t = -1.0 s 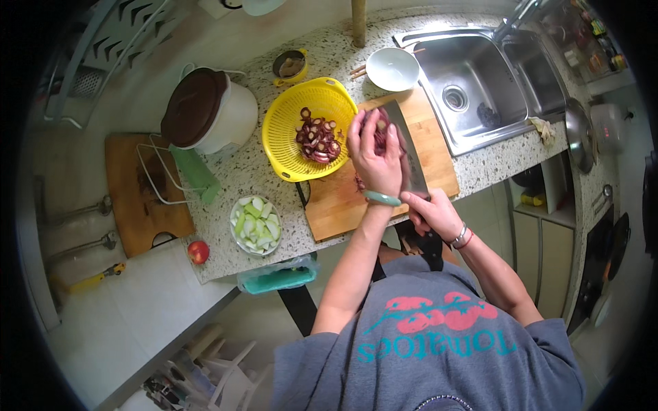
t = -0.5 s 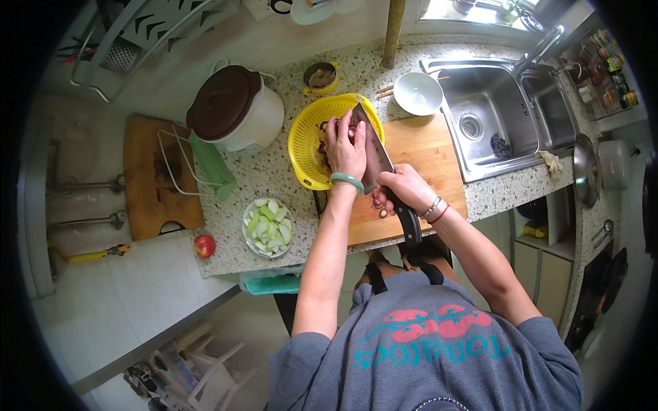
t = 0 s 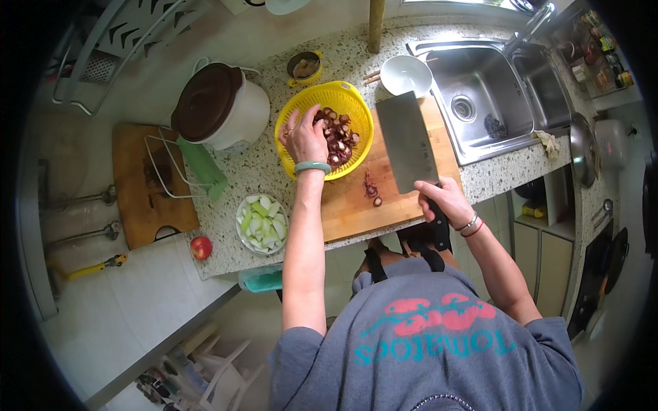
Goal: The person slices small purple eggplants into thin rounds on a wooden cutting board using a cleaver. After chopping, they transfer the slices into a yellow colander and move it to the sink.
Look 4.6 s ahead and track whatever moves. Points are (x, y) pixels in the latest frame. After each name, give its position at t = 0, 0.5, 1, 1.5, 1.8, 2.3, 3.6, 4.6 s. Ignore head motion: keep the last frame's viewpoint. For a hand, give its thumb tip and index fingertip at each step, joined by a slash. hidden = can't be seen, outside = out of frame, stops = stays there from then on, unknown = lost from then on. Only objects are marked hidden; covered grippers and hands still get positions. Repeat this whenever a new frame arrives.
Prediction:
steel cleaver with black handle: (413, 159) (422, 151) (421, 195) (397, 208) (395, 210) (389, 176) (402, 149) (402, 160)
yellow plastic colander: (325, 130) (325, 130) (325, 130) (325, 130) (325, 130) (325, 130) (324, 129) (496, 198)
small bunch of purple eggplant slices: (371, 189) (371, 189) (371, 189) (364, 184) (366, 186) (345, 148) hidden hidden
left hand: (322, 120)/(315, 107) (331, 191)/(326, 182) (378, 206)/(366, 183) (365, 195)/(355, 178) (366, 194)/(358, 179) (341, 138)/(334, 130) (327, 163)/(337, 160) (484, 239)/(480, 226)
right hand: (418, 184)/(425, 199) (448, 173)/(444, 155) (432, 219)/(434, 220) (404, 228)/(413, 239) (402, 231)/(412, 241) (405, 202)/(416, 220) (401, 180)/(410, 171) (515, 229)/(500, 230)

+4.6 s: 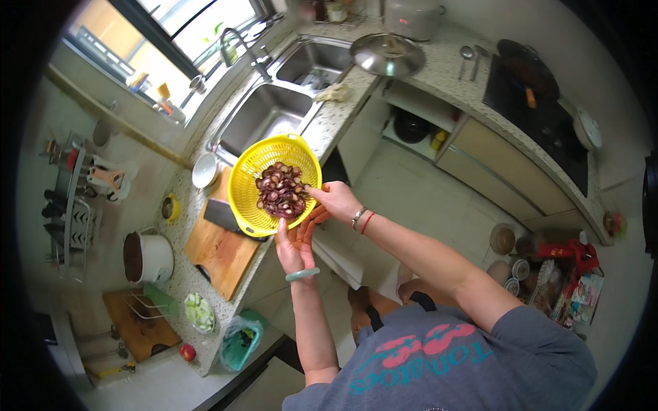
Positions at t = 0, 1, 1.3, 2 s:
yellow plastic colander: (275, 185) (401, 65) (364, 41) (323, 92)
left hand: (279, 219)/(286, 212) (391, 82)/(390, 82) (359, 60)/(360, 61) (325, 103)/(325, 107)
right hand: (308, 186)/(309, 197) (425, 79)/(418, 87) (393, 50)/(386, 59) (350, 70)/(347, 77)

